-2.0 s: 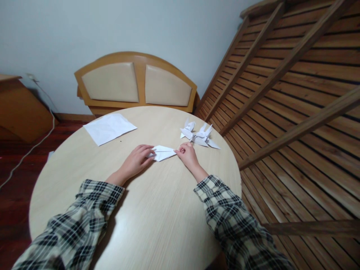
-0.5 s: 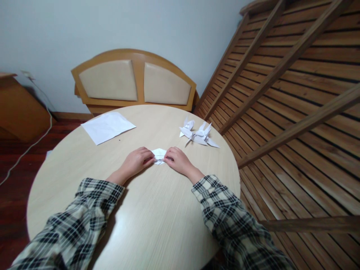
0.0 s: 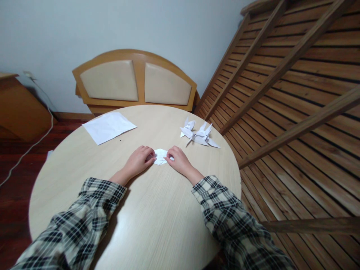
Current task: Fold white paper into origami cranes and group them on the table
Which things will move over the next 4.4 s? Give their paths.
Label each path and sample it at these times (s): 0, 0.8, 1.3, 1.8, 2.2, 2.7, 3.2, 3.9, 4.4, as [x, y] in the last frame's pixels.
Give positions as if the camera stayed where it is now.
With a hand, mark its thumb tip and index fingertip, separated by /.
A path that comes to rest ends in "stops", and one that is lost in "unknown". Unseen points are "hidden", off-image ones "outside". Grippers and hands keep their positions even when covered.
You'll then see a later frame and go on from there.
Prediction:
left hand: [155, 158]/[154, 158] [153, 158]/[158, 159] [152, 158]/[158, 159] [151, 159]/[159, 159] [154, 161]/[158, 160] [156, 161]/[156, 158] [158, 164]/[159, 156] [158, 163]/[161, 159] [158, 162]/[161, 160]
right hand: [165, 157]/[167, 159] [168, 160]/[162, 163] [170, 159]/[165, 163] [172, 157]/[162, 155] [172, 158]/[163, 157] [170, 160]/[162, 163] [169, 161]/[161, 162] [171, 162]/[161, 160] [171, 161]/[161, 159]

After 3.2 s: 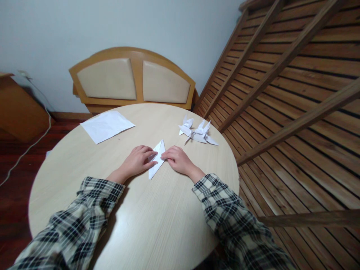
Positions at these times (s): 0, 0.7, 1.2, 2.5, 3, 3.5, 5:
right hand: [168, 158]/[160, 160] [170, 159]/[160, 158] [170, 159]/[160, 157] [166, 162]/[162, 158] [163, 163]/[162, 160] [162, 163]/[162, 160] [167, 156]/[169, 157]

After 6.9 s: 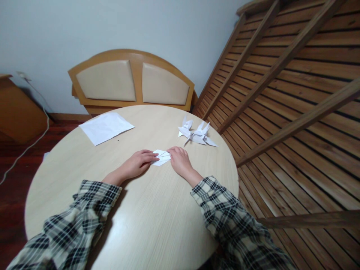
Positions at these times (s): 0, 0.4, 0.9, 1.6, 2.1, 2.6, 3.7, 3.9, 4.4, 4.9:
left hand: [152, 162]/[160, 160] [155, 164]/[161, 160] [156, 166]/[160, 161] [155, 165]/[160, 159] [151, 160]/[159, 157] [155, 160]/[155, 163] [153, 160]/[155, 159] [159, 166]/[164, 165] stops
right hand: [171, 156]/[166, 152] [163, 163]/[161, 157] [163, 165]/[164, 162] [164, 161]/[165, 162] [162, 161]/[161, 158] [164, 154]/[166, 155] [169, 152]/[172, 157] [169, 153]/[171, 156] [165, 161]/[161, 160] [167, 165]/[163, 163]

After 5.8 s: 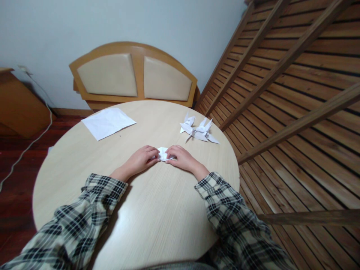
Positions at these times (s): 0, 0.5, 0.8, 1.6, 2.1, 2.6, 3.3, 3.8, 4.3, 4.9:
right hand: [166, 161]/[166, 160] [167, 157]/[167, 158] [168, 155]/[169, 157] [169, 154]/[170, 156] [175, 155]/[171, 157] [177, 155]/[170, 155] [173, 156]/[165, 159] [171, 158]/[162, 158] [167, 160]/[164, 159] [165, 160]/[165, 160]

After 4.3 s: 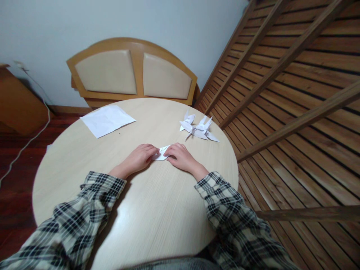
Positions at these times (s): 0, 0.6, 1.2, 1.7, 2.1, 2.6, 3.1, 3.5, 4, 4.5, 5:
left hand: [155, 156]/[160, 156] [161, 161]/[160, 157] [159, 156]/[160, 156] [154, 155]/[160, 155] [156, 156]/[161, 157] [157, 156]/[162, 157] [156, 157]/[161, 157] [158, 158]/[162, 157] [158, 158]/[162, 157] [158, 157]/[162, 156] [159, 153]/[158, 154]

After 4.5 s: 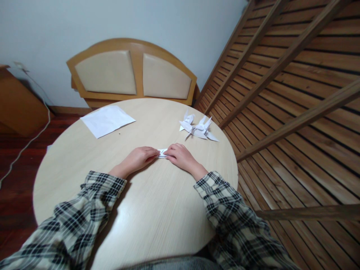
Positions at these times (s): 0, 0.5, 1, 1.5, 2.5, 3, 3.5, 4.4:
left hand: [157, 157]/[161, 155] [159, 153]/[158, 154] [159, 149]/[159, 150] [162, 153]/[157, 150] [158, 151]/[158, 154] [159, 156]/[161, 158] [160, 160]/[161, 160] [158, 156]/[159, 158]
right hand: [165, 157]/[163, 156] [164, 152]/[164, 154] [164, 149]/[164, 149] [164, 149]/[165, 149] [167, 151]/[166, 153] [166, 156]/[165, 158] [165, 159]/[165, 159] [167, 153]/[164, 156]

